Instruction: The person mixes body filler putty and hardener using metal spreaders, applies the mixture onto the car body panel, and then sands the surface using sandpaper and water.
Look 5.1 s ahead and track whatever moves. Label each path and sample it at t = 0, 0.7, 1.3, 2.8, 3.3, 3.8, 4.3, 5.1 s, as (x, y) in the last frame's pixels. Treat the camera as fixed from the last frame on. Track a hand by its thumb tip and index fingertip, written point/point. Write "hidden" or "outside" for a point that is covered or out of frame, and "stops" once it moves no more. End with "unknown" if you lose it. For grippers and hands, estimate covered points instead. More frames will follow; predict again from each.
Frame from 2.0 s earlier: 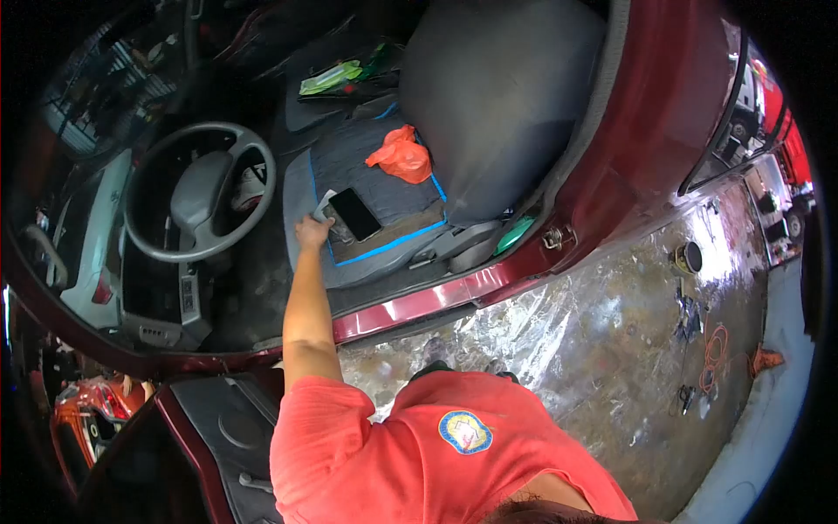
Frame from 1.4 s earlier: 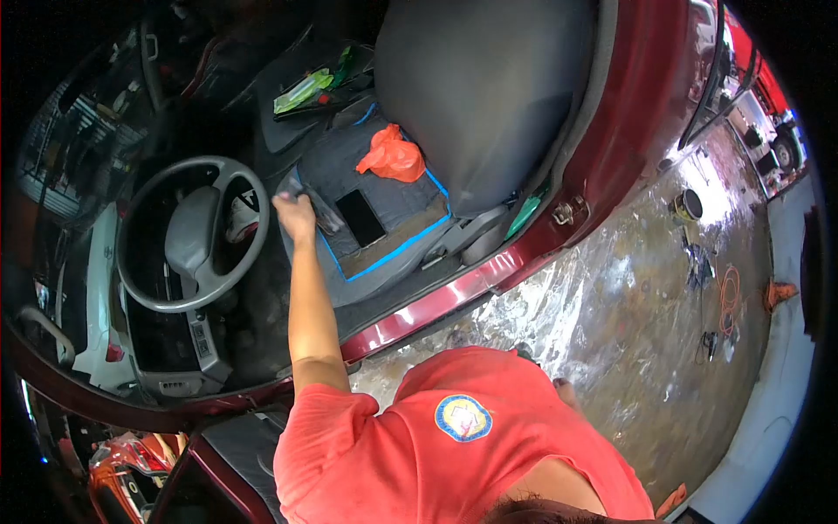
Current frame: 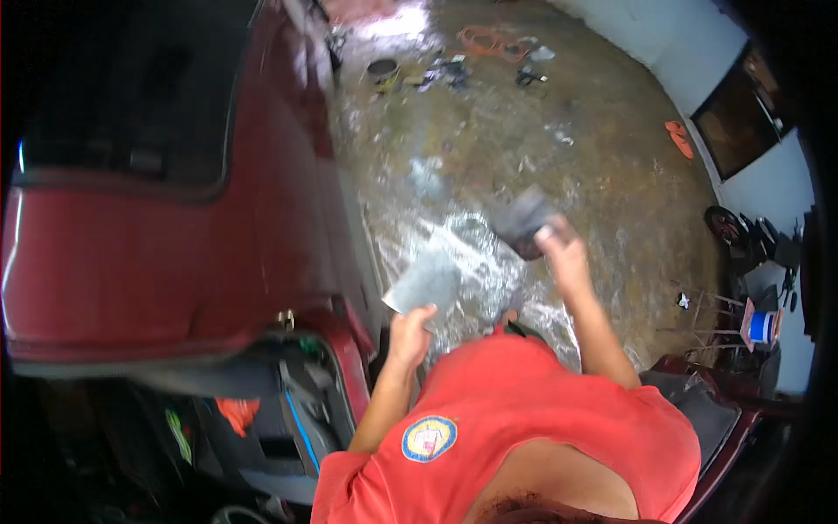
shiny metal spreader: (423, 284) (617, 158) (678, 147) (754, 337) (765, 331) (778, 337) (776, 377) (769, 402)
dark metal spreader: (524, 221) (639, 161) (703, 155) (767, 328) (783, 321) (785, 333) (760, 411) (767, 411)
left hand: (430, 308)/(426, 280) (620, 197)/(622, 145) (678, 177)/(680, 158) (747, 324)/(751, 338) (758, 309)/(763, 325) (771, 329)/(776, 341) (777, 371)/(776, 380) (762, 393)/(761, 389)
right hand: (539, 234)/(535, 221) (637, 195)/(641, 169) (686, 168)/(697, 150) (761, 321)/(770, 328) (779, 307)/(786, 313) (783, 321)/(786, 326) (763, 420)/(756, 435) (768, 417)/(763, 418)

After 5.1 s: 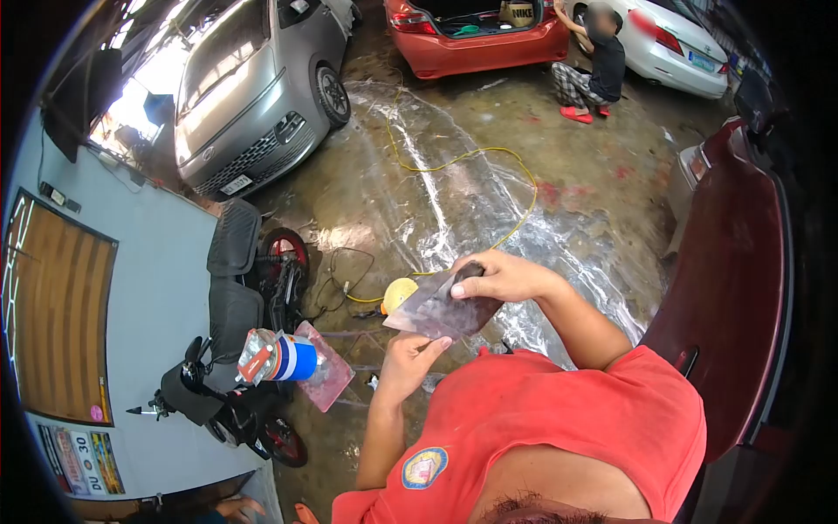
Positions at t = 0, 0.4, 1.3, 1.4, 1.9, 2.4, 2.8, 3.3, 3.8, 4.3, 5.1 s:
shiny metal spreader: (416, 314) (427, 284) (412, 223) (399, 235) (426, 250) (326, 352) (259, 420) (246, 387) (237, 372) (240, 358) (249, 354)
dark metal spreader: (448, 305) (452, 291) (422, 263) (410, 275) (397, 343) (370, 375) (293, 420) (271, 378) (260, 364) (262, 352) (273, 348)
left hand: (441, 343)/(437, 349) (341, 328)/(356, 334) (461, 328)/(449, 297) (449, 304)/(441, 279) (387, 344)/(388, 330) (354, 377)/(353, 367) (278, 432)/(275, 414) (260, 390)/(266, 381) (248, 372)/(254, 370) (252, 359)/(252, 361) (264, 355)/(263, 356)
right hand: (456, 290)/(448, 283) (455, 271)/(447, 269) (449, 237)/(430, 237) (433, 252)/(419, 250) (448, 243)/(439, 241) (347, 324)/(346, 341) (300, 322)/(300, 322) (241, 332)/(245, 329) (249, 336)/(255, 333) (246, 336)/(253, 335) (251, 337)/(256, 340)

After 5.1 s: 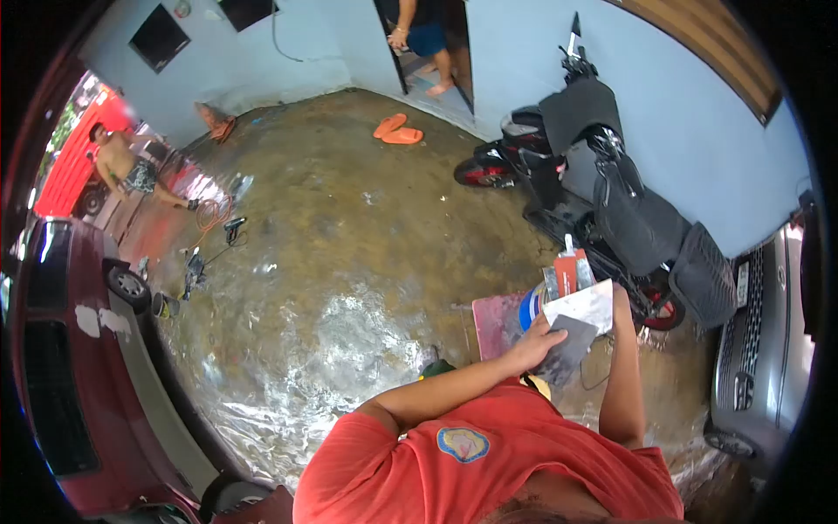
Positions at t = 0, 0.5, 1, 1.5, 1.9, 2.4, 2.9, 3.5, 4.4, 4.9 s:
shiny metal spreader: (581, 307) (570, 287) (626, 321) (527, 313) (548, 345) (610, 361) (610, 359) (611, 349) (621, 357) (540, 330)
dark metal spreader: (563, 350) (557, 336) (544, 355) hidden hidden hidden hidden hidden hidden hidden
left hand: (565, 335)/(567, 320) (554, 316)/(555, 309) (547, 336)/(553, 335) (518, 316)/(519, 302) (536, 328)/(545, 324) (562, 343)/(562, 332) (544, 315)/(537, 291) (543, 319)/(542, 293) (548, 314)/(539, 289) (536, 317)/(541, 313)
right hand: (603, 287)/(596, 291) (629, 288)/(624, 289) (646, 332)/(644, 322) (551, 334)/(556, 319) (558, 352)/(560, 341) (614, 365)/(617, 352) (613, 358)/(611, 348) (612, 347)/(610, 340) (625, 357)/(622, 346) (609, 307)/(600, 305)

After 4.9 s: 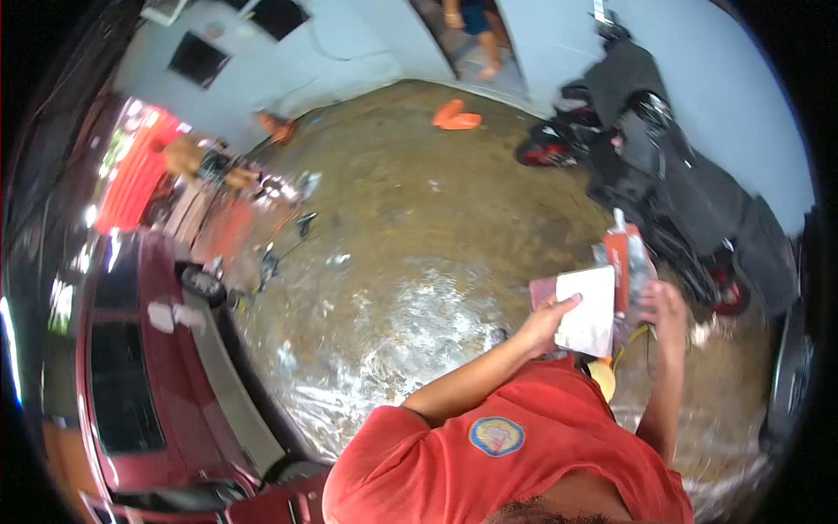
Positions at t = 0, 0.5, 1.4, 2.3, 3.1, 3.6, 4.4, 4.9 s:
shiny metal spreader: (585, 310) (606, 315) (618, 313) (613, 317) (486, 337) (492, 352) (526, 346) (485, 325)
metal can lid with red hardener tube: (626, 266) (626, 266) (627, 256) (633, 260) (579, 308) (541, 338) (557, 324) (557, 324)
left hand: (580, 297)/(587, 293) (603, 302)/(611, 296) (614, 306)/(616, 285) (610, 304)/(612, 294) (467, 330)/(480, 320) (481, 342)/(494, 339) (518, 335)/(531, 333) (468, 322)/(483, 314)
right hand: (657, 287)/(649, 285) (661, 270)/(659, 270) (662, 270)/(658, 269) (665, 269)/(658, 269) (618, 312)/(613, 309) (572, 345)/(570, 339) (594, 357)/(598, 353) (499, 381)/(508, 369)

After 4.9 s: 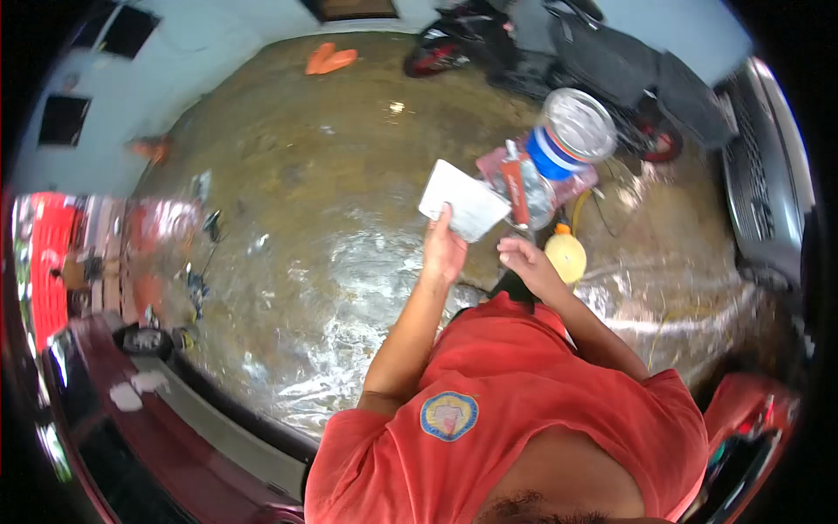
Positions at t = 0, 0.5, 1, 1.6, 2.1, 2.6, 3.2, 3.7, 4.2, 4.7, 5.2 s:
shiny metal spreader: (463, 202) (452, 315) (328, 296) (391, 262) (426, 215) (625, 105) (622, 115) (583, 130) (572, 142) (576, 150) (619, 105)
dark metal spreader: hidden hidden hidden hidden (340, 292) (386, 256) (418, 235) (445, 239) (437, 231) (425, 228) (488, 172)
left hand: (445, 203)/(454, 192) (427, 346)/(439, 326) (324, 321)/(327, 300) (353, 297)/(373, 277) (318, 319)/(328, 296) (366, 270)/(367, 255) (404, 242)/(399, 234) (440, 239)/(430, 243) (428, 232)/(423, 234) (415, 230)/(409, 231) (479, 175)/(475, 169)
right hand: (504, 258)/(503, 244) (498, 278)/(475, 258) (437, 295)/(429, 280) (419, 274)/(407, 266) (472, 212)/(466, 214) (648, 113)/(619, 98) (635, 113)/(629, 107) (587, 111)/(591, 117) (573, 129)/(572, 126) (568, 134)/(572, 137) (627, 94)/(626, 93)

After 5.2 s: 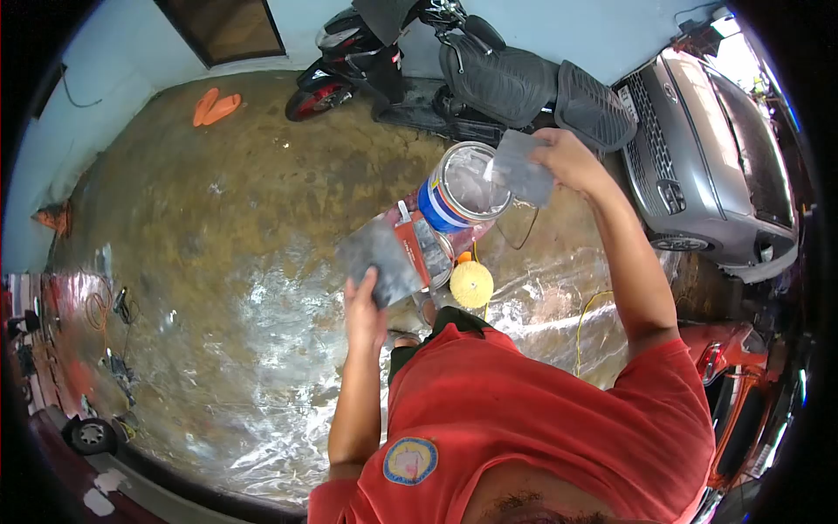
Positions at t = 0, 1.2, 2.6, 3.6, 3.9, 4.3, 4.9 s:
shiny metal spreader: (522, 166) (423, 353) (480, 188) (476, 191) (521, 178) (568, 184) (398, 337)
dark metal spreader: (380, 262) (354, 382) (319, 363) (316, 370) (364, 299) (448, 202) (317, 354)
left hand: (371, 270)/(366, 259) (320, 397)/(334, 355) (283, 396)/(285, 354) (286, 400)/(291, 364) (334, 312)/(344, 289) (420, 195)/(423, 188) (291, 373)/(302, 338)
right hand: (533, 156)/(531, 149) (452, 356)/(407, 384) (493, 173)/(493, 178) (473, 178)/(471, 178) (530, 171)/(525, 167) (602, 183)/(581, 146) (463, 325)/(447, 333)

